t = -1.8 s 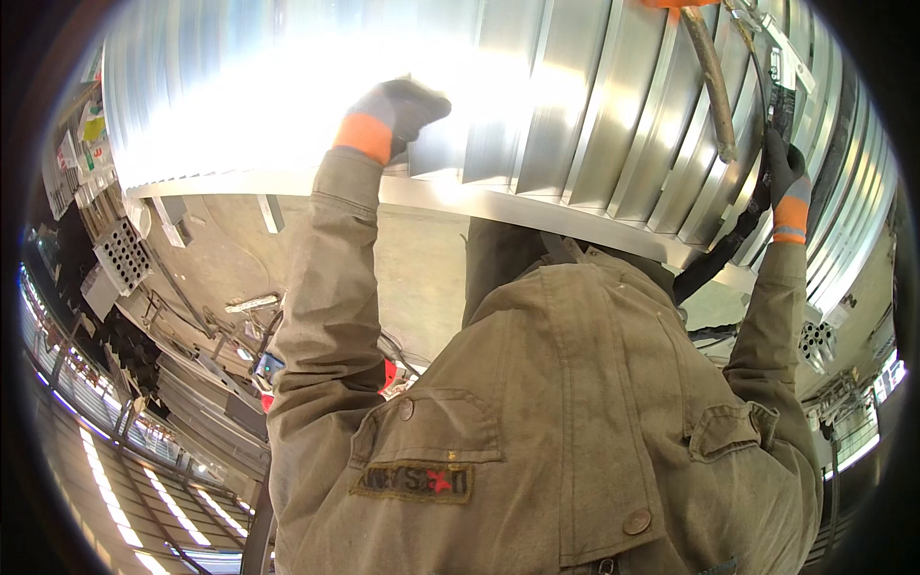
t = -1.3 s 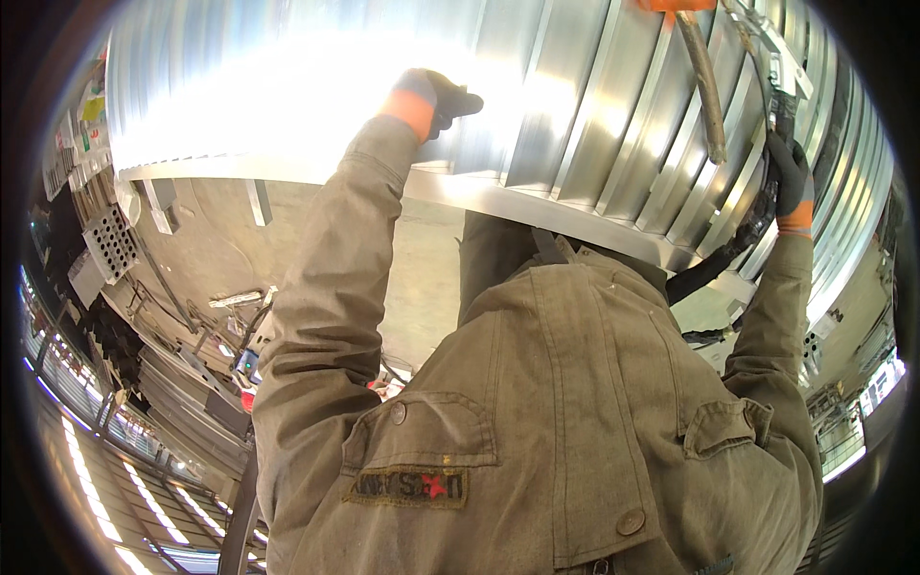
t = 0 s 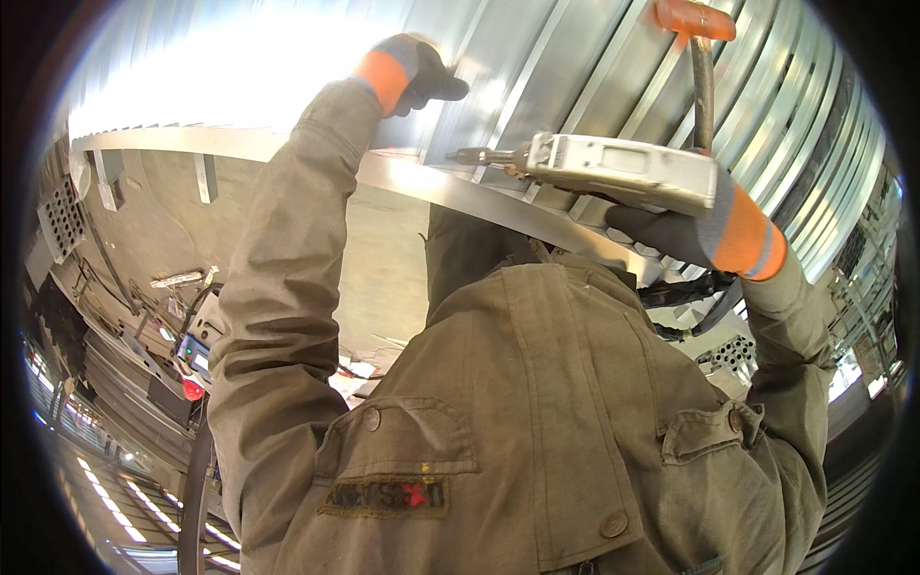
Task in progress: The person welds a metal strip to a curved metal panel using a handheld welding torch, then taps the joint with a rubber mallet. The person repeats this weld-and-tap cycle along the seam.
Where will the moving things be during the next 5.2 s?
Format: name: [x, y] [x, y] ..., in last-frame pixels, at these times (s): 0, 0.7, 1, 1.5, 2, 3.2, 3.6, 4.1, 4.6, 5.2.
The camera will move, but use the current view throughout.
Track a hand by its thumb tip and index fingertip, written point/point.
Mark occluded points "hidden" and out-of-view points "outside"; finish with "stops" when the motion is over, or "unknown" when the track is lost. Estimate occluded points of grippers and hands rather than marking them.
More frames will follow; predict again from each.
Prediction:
handheld laser welding torch: [618, 172] [565, 156] [563, 157] [563, 158] [564, 160] [571, 166] [571, 166] [568, 166] [572, 169] [740, 152]
left hand: [467, 87]/[426, 95] [469, 89]/[436, 91] [469, 88]/[436, 92] [471, 88]/[437, 89] [466, 94]/[436, 92] [470, 86]/[432, 92] [471, 85]/[435, 90] [467, 92]/[436, 90] [467, 93]/[437, 90] [520, 185]/[528, 163]
right hand: [625, 220]/[602, 180] [579, 193]/[557, 162] [572, 198]/[559, 168] [575, 193]/[552, 166] [575, 195]/[553, 168] [592, 199]/[571, 176] [590, 200]/[568, 176] [589, 205]/[579, 178] [584, 210]/[583, 182] [700, 218]/[688, 151]

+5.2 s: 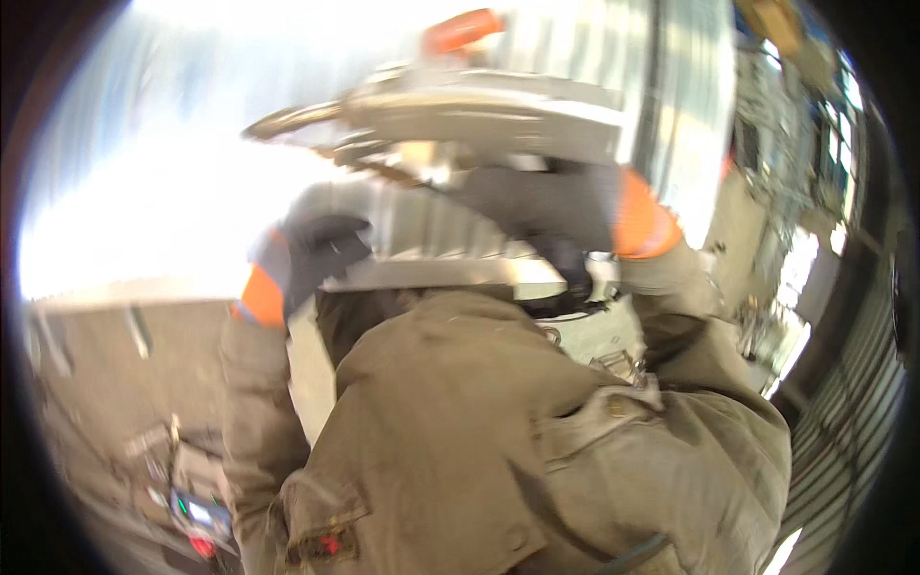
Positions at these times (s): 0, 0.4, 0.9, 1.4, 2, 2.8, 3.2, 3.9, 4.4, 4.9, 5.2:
handheld laser welding torch: [482, 122] [423, 248] [426, 272] [478, 235] [366, 222] [392, 194] stops
black sleeved torch cable: [512, 269] [512, 269] [614, 265] [721, 273] [590, 223] stops
left hand: [359, 247]/[364, 226] [487, 367]/[502, 332] [494, 393]/[518, 340] [563, 307]/[577, 278] [533, 258]/[532, 247] [234, 309]/[196, 286] [170, 293]/[197, 282] [168, 283]/[199, 281] stops
right hand: [467, 196]/[442, 150] [542, 251]/[565, 217] [613, 270]/[615, 271] [788, 197]/[796, 203] [439, 269]/[419, 238] [419, 223]/[398, 204] [412, 224]/[387, 207] [417, 229]/[389, 211] [412, 226]/[389, 208] [416, 222]/[388, 205] [419, 223]/[391, 204]

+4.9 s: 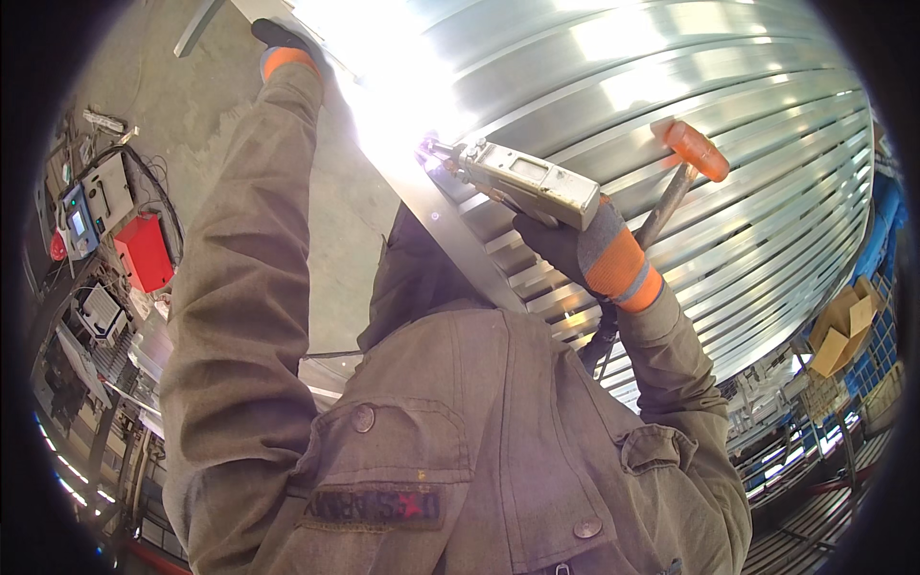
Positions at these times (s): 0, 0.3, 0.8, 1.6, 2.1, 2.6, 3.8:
handheld laser welding torch: [529, 183] [531, 184] [531, 184] [528, 176] [522, 165] [553, 158] [530, 163]
right hand: [524, 225]/[521, 187] [525, 228]/[520, 189] [529, 225]/[525, 188] [528, 220]/[528, 187] [527, 208]/[529, 189] [537, 207]/[536, 163] [522, 207]/[520, 166]

